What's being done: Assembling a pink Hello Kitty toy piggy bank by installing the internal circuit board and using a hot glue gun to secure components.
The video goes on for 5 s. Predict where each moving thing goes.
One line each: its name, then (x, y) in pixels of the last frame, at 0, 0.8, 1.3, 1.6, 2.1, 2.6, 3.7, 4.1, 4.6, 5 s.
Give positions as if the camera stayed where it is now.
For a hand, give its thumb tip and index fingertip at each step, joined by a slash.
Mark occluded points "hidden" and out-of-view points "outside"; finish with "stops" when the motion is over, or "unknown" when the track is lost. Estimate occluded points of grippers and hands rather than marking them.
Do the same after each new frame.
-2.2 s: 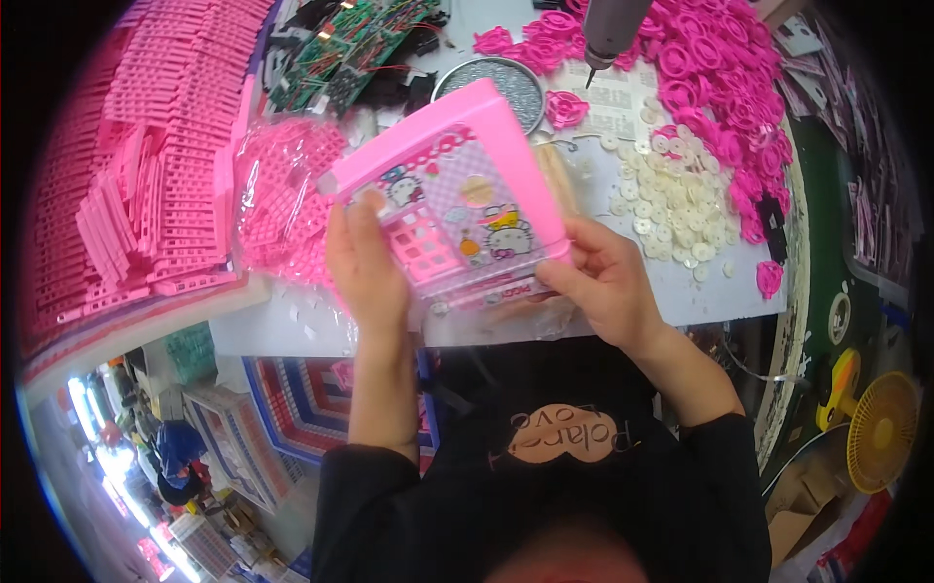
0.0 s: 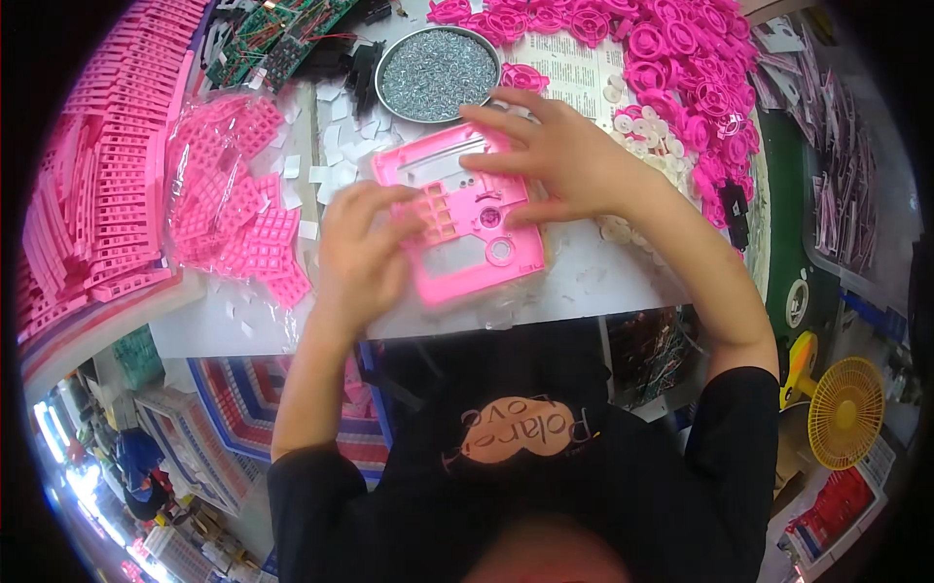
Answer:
small white plastic disc: hidden hidden (507, 283) (481, 235) hidden hidden (487, 220) stops
gray electric screwdriver: outside outside outside outside outside outside outside (635, 183) (637, 206) (612, 174)
left hand: (389, 247)/(419, 221) (465, 270)/(480, 238) (499, 280)/(499, 296) (480, 252)/(478, 255) (471, 261)/(468, 223) (468, 266)/(467, 227) (462, 149)/(461, 142) (503, 250)/(500, 242) (496, 244)/(487, 220) (485, 253)/(483, 235)
right hand: (517, 201)/(475, 158) (613, 237)/(616, 231) (516, 290)/(513, 271) (494, 234)/(495, 223) (502, 210)/(496, 196) (499, 208)/(499, 190) outside (563, 224)/(543, 99) (523, 230)/(531, 149) (475, 209)/(483, 159)

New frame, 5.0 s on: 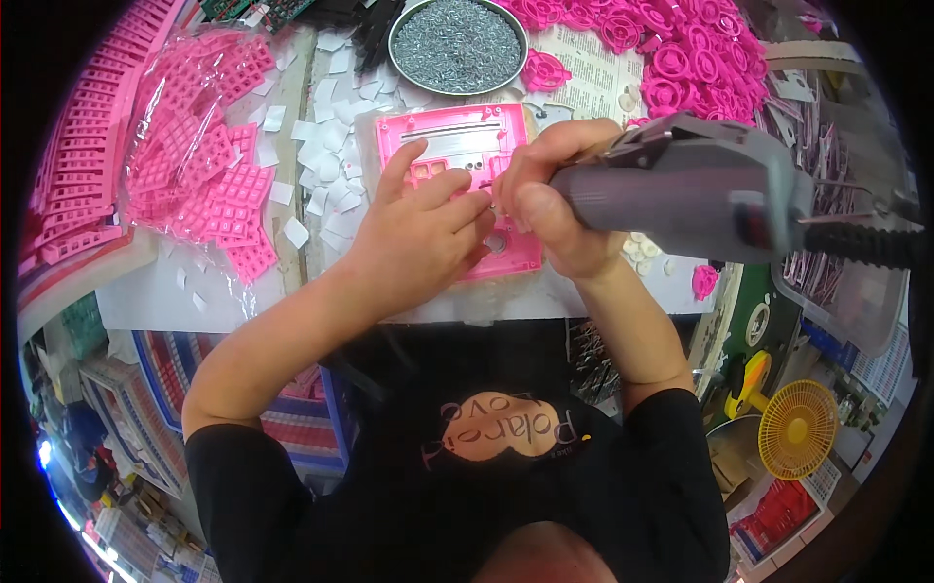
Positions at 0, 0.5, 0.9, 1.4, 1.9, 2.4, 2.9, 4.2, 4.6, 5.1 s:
gray electric screwdriver: (674, 197) (721, 138) (774, 100) (767, 49) stops
pink keypad button grid: hidden hidden hidden (261, 190) (429, 200) (415, 201) (422, 196) stops
green and brown circuit board with wires: hidden hidden hidden hidden hidden hidden hidden outside (308, 9) (378, 210)
left hand: (477, 243)/(479, 224) (454, 233)/(464, 200) (249, 186)/(235, 169) (263, 187)/(259, 171) (378, 233)/(362, 188) (316, 149)/(309, 130) (379, 36)/(342, 38) outside outside (316, 216)/(312, 160)
right hand: (499, 198)/(520, 145) (569, 172)/(568, 78) (688, 99)/(712, 25) (499, 205)/(489, 139) (439, 183)/(434, 163) (440, 288)/(422, 195) (439, 307)/(414, 204) (443, 294)/(412, 204) (431, 224)/(404, 144) (394, 187)/(381, 165)

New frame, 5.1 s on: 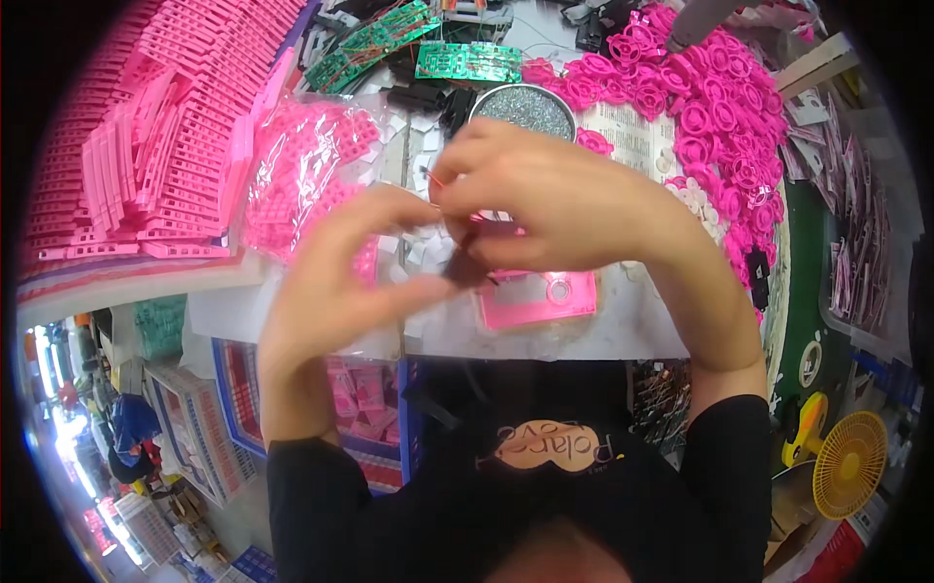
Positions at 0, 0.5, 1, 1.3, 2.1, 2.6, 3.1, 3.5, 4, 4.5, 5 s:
green and brown circuit board with wires: (467, 251) (408, 213) (408, 217) (414, 228) (545, 373) (522, 266) (509, 249) stops
left hand: (424, 252)/(421, 215) (384, 205)/(417, 203) (378, 213)/(419, 203) (384, 228)/(430, 210) (526, 372)/(539, 353) (507, 350)/(519, 311) (475, 340)/(475, 308) (512, 324)/(505, 276) (501, 323)/(503, 280) (513, 130)/(503, 125) (502, 83)/(478, 92)
right hand: (478, 235)/(469, 221) (516, 237)/(517, 199) (520, 272)/(528, 258) (495, 277)/(513, 258) (568, 398)/(546, 305) (531, 262)/(506, 232) (511, 242)/(493, 212) (528, 260)/(515, 208) (533, 292)/(511, 252) stops

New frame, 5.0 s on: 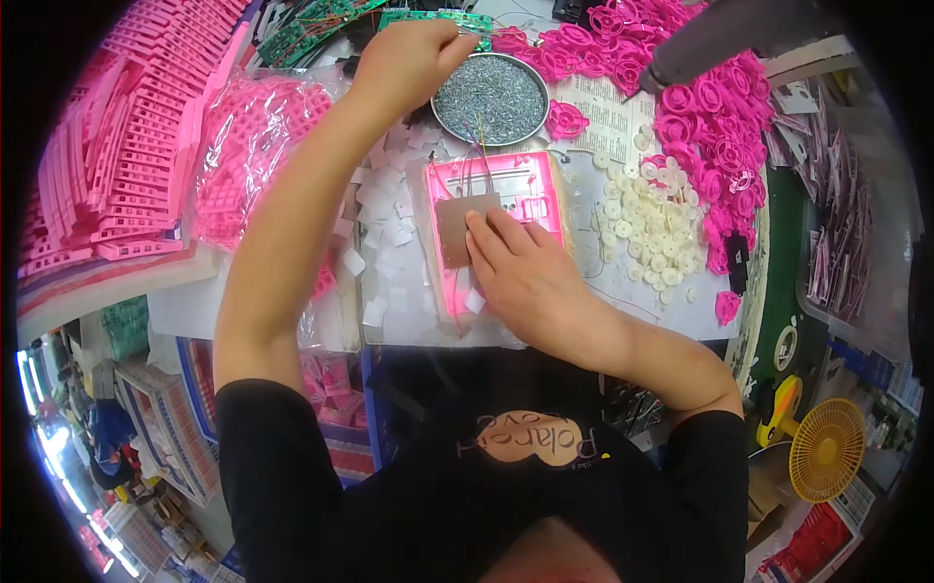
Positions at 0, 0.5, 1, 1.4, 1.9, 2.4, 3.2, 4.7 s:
gray electric screwdriver: (730, 29) (730, 29) (697, 50) (669, 214) (632, 205) (649, 158) (694, 242) (678, 228)
left hand: (470, 51)/(442, 60) (470, 244)/(459, 243) (466, 261)/(464, 259) (478, 265)/(466, 262) (475, 265)/(463, 263) (475, 272)/(458, 276) (487, 266)/(482, 259) (463, 270)/(460, 243)
right hand: (499, 277)/(478, 232) (507, 288)/(489, 250) (662, 37)/outside (495, 239)/(498, 181) (468, 250)/(468, 201) (493, 185)/(498, 160) (515, 271)/(525, 204) (472, 272)/(473, 209)

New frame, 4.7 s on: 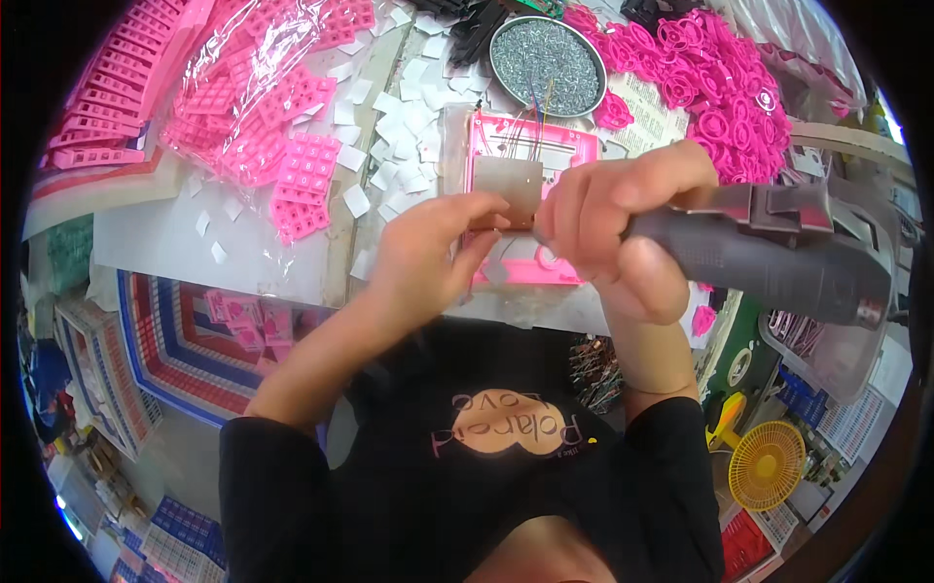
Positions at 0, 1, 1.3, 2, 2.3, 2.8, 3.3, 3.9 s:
gray electric screwdriver: (759, 259) (712, 176) (765, 214) (664, 142) (637, 136) (771, 95) stops
left hand: (492, 233)/(500, 203) (472, 211)/(472, 186) (490, 228)/(480, 215) (466, 309)/(445, 308) (438, 245)/(424, 209) (482, 232)/(478, 229) (473, 237)/(473, 235) (459, 248)/(461, 243)
right hand: (606, 248)/(610, 180) (537, 163)/(552, 118) (663, 206)/(650, 138) (490, 143)/(510, 112) (469, 147)/(497, 128) (561, 196)/(577, 137) (500, 236)/(491, 210) (503, 248)/(494, 204)

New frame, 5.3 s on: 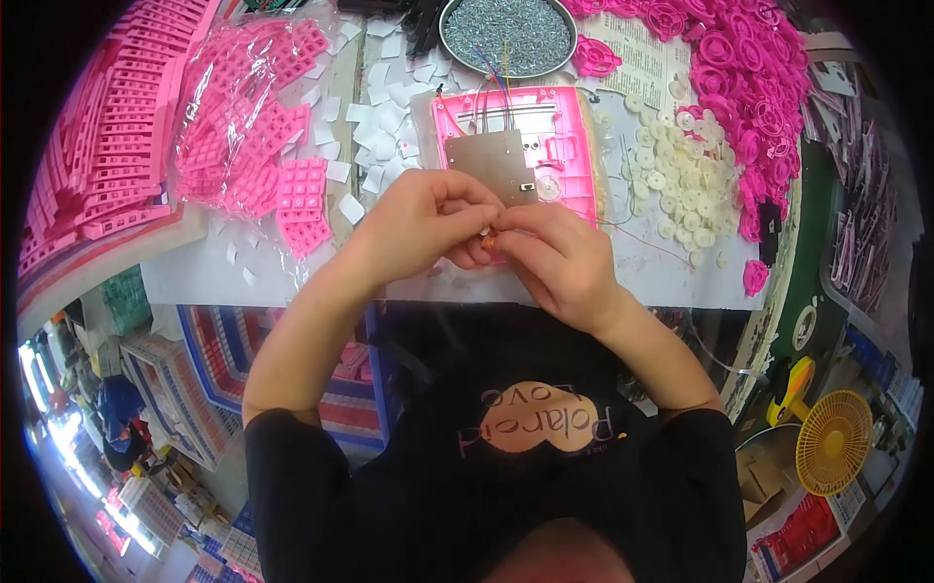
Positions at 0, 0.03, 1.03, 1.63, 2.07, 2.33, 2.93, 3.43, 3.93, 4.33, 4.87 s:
left hand: (488, 214)/(496, 207) (487, 216)/(496, 209) (480, 227)/(481, 218) (401, 174)/(378, 149) (412, 215)/(406, 221) (429, 168)/(429, 174) (445, 173)/(443, 166) (482, 199)/(478, 191) (529, 247)/(533, 215) (524, 259)/(535, 247) (512, 275)/(564, 255)
right hand: (512, 253)/(506, 235) (514, 253)/(506, 234) (512, 249)/(503, 229) (523, 267)/(500, 235) (519, 268)/(491, 225) (504, 263)/(485, 222) (509, 228)/(514, 224) (513, 227)/(517, 221) (583, 243)/(581, 231) (583, 268)/(576, 257) (602, 277)/(580, 245)

